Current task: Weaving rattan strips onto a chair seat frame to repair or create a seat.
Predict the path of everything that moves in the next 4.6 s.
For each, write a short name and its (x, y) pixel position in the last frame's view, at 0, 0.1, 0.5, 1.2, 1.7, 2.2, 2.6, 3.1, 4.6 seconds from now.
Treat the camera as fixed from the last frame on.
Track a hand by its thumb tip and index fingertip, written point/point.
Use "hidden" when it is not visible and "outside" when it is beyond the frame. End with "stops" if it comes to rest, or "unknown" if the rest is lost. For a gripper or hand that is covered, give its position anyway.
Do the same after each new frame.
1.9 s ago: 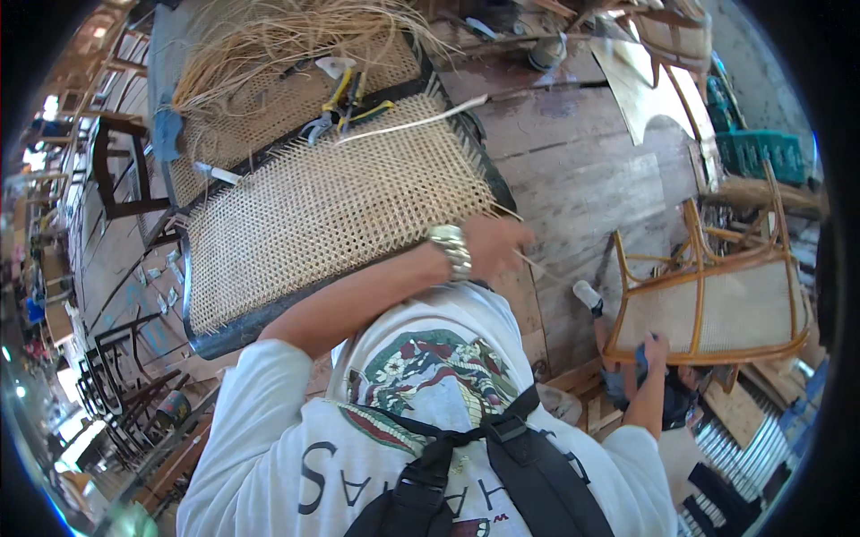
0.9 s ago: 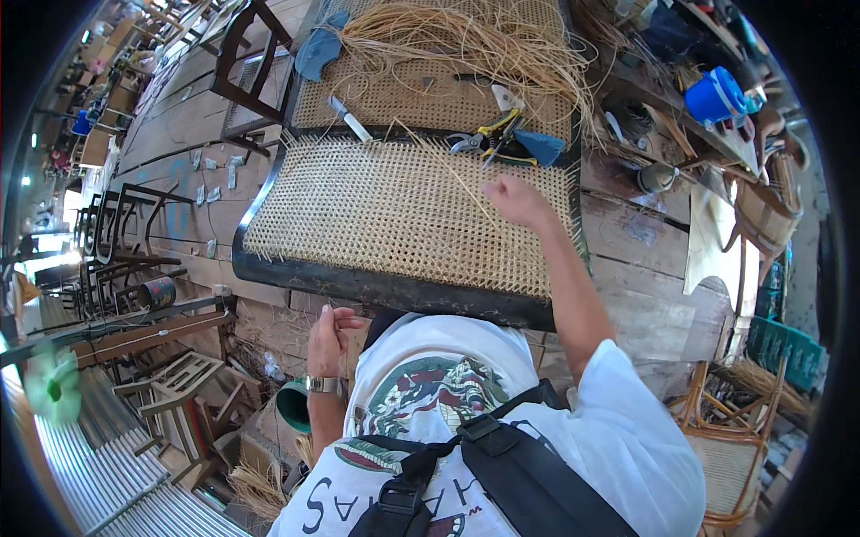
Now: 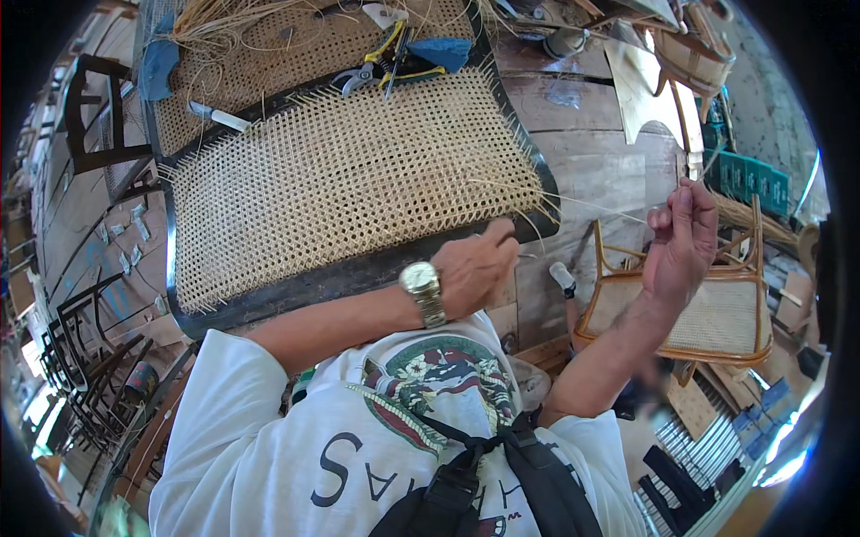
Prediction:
long rattan strip: (601, 208) (602, 210) (517, 213) (469, 182) (463, 175) (438, 137) (453, 174) stops
small metal weaving tool: hidden hidden hidden hidden hidden (426, 128) (435, 171) (444, 175) hidden
left hand: (507, 265)/(503, 257) (499, 247)/(492, 238) (499, 243)/(492, 235) (439, 170)/(422, 170) (446, 182)/(426, 182) (435, 142)/(402, 143) (431, 173)/(413, 172) (436, 176)/(416, 177) (424, 165)/(413, 160)
right hand: (686, 195)/(686, 182) (695, 208)/(695, 193) (488, 165)/(489, 165) (489, 177)/(488, 175) (480, 175)/(477, 174) (448, 140)/(438, 147) (471, 168)/(474, 172) (460, 170)/(463, 171) (461, 165)/(470, 167)

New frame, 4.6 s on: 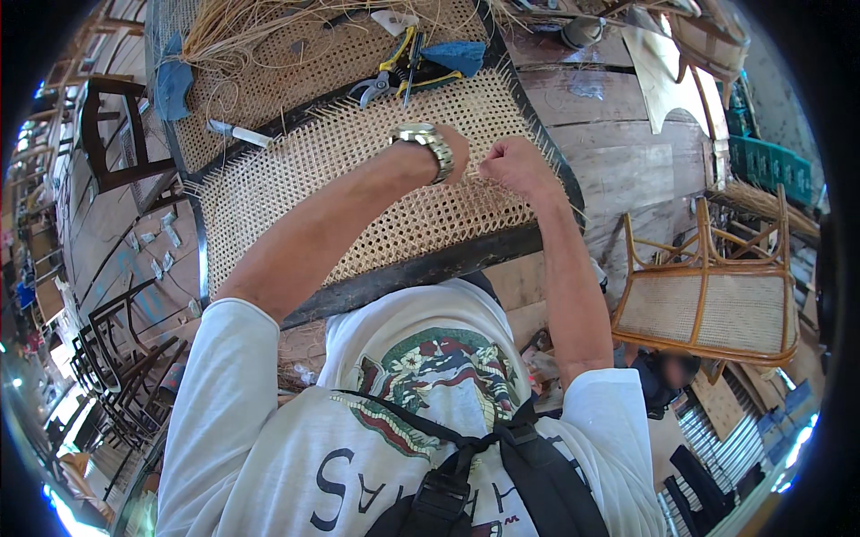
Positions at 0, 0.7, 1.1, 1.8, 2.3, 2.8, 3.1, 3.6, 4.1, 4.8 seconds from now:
long rattan strip: (476, 175) (455, 169) (457, 169) (432, 158) (469, 182) (482, 184) (452, 175) (339, 173) (351, 145) (483, 166)
small metal weaving tool: hidden hidden (407, 118) (424, 142) (434, 157) (454, 148) (405, 123) (208, 108) hidden hidden
left hand: (447, 172)/(436, 167) (440, 162)/(410, 158) (409, 141)/(383, 133) (377, 125)/(354, 126) (439, 172)/(423, 157) (456, 165)/(434, 159) (414, 148)/(389, 144) (227, 119)/(198, 115) (363, 253)/(364, 257) (489, 225)/(494, 216)
right hand: (485, 169)/(493, 171) (476, 176)/(477, 170) (505, 182)/(523, 188) (495, 187)/(510, 191) (495, 188)/(506, 189) (498, 194)/(495, 187) (498, 203)/(495, 190) (470, 216)/(474, 188) (421, 167)/(422, 159) (478, 138)/(475, 134)

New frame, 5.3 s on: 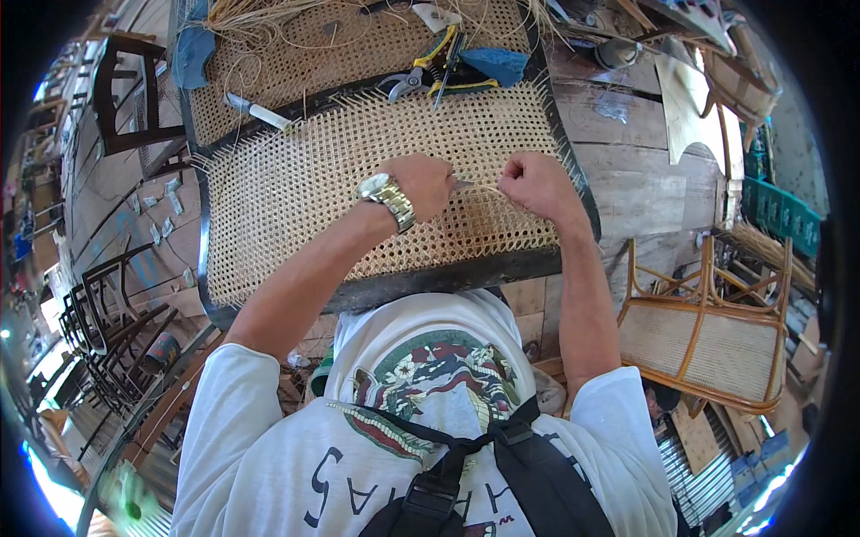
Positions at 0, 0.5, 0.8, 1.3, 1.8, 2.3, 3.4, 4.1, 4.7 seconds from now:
long rattan strip: (484, 187) (493, 182) (488, 181) (474, 180) (472, 177) (476, 176) (460, 157) (460, 169) (429, 161)
small metal weaving tool: (461, 183) (459, 179) (458, 177) (456, 173) (457, 176) hidden (443, 151) (451, 169) hidden
left hand: (453, 183)/(436, 187) (468, 171)/(460, 165) (462, 170)/(456, 162) (458, 173)/(428, 168) (447, 173)/(436, 173) (449, 176)/(435, 173) (447, 150)/(413, 150) (442, 168)/(418, 168) (369, 106)/(341, 103)
right hand: (508, 181)/(510, 181) (503, 175)/(509, 176) (499, 180)/(505, 180) (483, 158)/(485, 152) (484, 172)/(491, 175) (480, 173)/(490, 175) (465, 153)/(467, 160) (461, 171)/(476, 171) (501, 186)/(499, 181)

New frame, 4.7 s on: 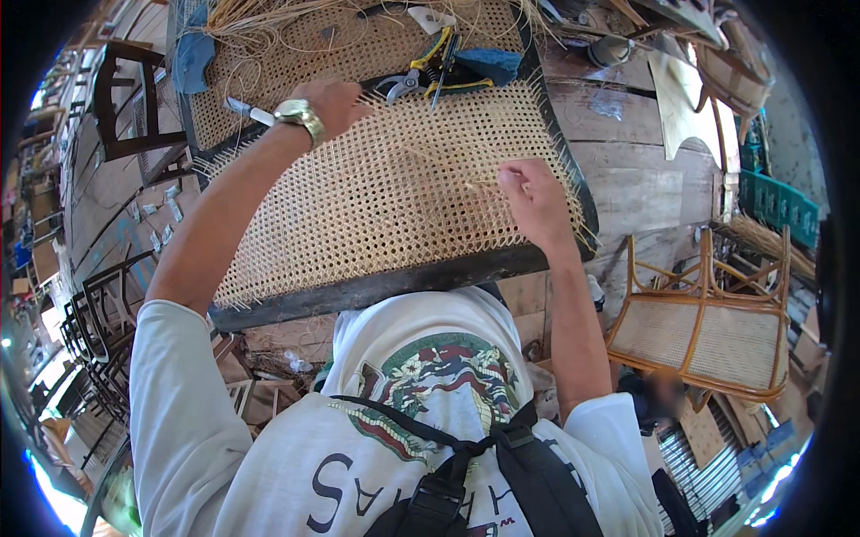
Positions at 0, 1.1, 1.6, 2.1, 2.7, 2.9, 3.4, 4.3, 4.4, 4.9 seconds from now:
long rattan strip: (430, 160) (483, 187) (454, 170) (466, 179) (457, 170) (437, 155) (364, 138) (383, 84) (405, 98) (393, 88)
white wax lump: (430, 19) (430, 19) (430, 19) (430, 19) (430, 19) (430, 19) (429, 16) (449, 163) (443, 161) (405, 105)
small metal weaving tool: hidden (448, 151) (420, 133) (453, 156) (433, 131) (393, 104) (297, 88) (371, 6) (428, 27) (369, 35)
left hand: (372, 106)/(344, 104) (457, 174)/(421, 162) (425, 149)/(392, 145) (444, 166)/(434, 156) (431, 153)/(417, 148) (390, 123)/(371, 120) (301, 103)/(286, 101) (357, 27)/(336, 22) (407, 40)/(379, 37) (377, 62)/(364, 61)
right hand: (501, 183)/(499, 179) (504, 187)/(524, 206) (484, 192)/(502, 202) (483, 188)/(488, 184) (492, 194)/(493, 190) (486, 189)/(486, 181) (428, 32)/(434, 15) (456, 170)/(440, 153) (448, 167)/(435, 156) (413, 100)/(409, 93)

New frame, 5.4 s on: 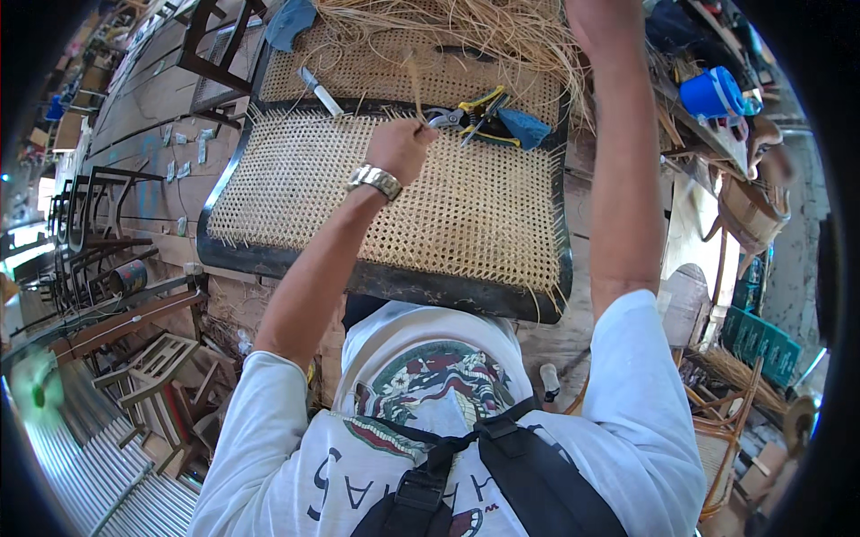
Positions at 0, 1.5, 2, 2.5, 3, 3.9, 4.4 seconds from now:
long rattan strip: (415, 83) (419, 130) (422, 110) (528, 201) (459, 203) (466, 203) (458, 193)
white wax lump: hidden (482, 161) (493, 159) (505, 158) stops
small metal weaving tool: (434, 122) hidden hidden hidden (438, 186) hidden hidden
left hand: (434, 134)/(424, 139) (372, 85)/(370, 93) (376, 51)/(367, 77) (473, 231)/(473, 225) (429, 182)/(423, 187) (447, 191)/(442, 184) (451, 193)/(427, 193)
right hand: outside (483, 151)/(485, 151) (479, 140)/(467, 143) (590, 156)/(591, 151) (470, 202)/(480, 209) (475, 201)/(483, 206) (463, 199)/(472, 205)

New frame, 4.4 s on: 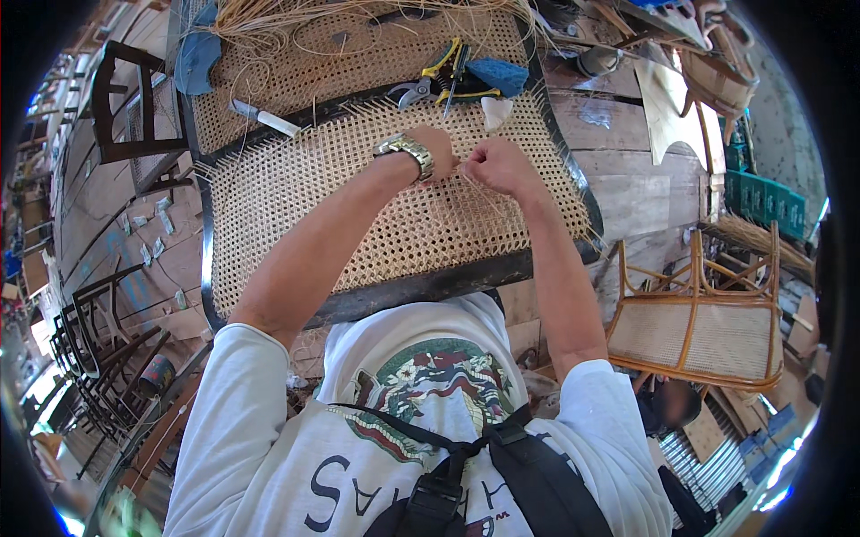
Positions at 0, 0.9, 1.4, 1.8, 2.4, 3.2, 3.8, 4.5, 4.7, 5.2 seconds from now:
long rattan strip: (460, 164) (461, 166) (450, 164) (457, 165) (437, 143) (440, 160) (418, 136) (454, 169) (462, 175) (443, 162)
small metal weaving tool: hidden hidden (445, 165) (438, 153) (425, 133) hidden hidden (439, 144) (445, 147) (410, 119)
left hand: (454, 167)/(429, 175) (432, 159)/(423, 150) (436, 168)/(421, 169) (450, 163)/(423, 166) (425, 130)/(397, 133) (423, 166)/(415, 163) (381, 114)/(362, 108) (445, 170)/(407, 153) (451, 173)/(411, 162) (411, 142)/(381, 135)
right hand: (467, 168)/(477, 171) (467, 161)/(476, 168) (454, 170)/(463, 171) (465, 168)/(466, 164) (442, 145)/(447, 151) (443, 163)/(455, 163) (458, 153)/(468, 150) (467, 173)/(486, 184) (477, 179)/(498, 193) (465, 184)/(492, 190)

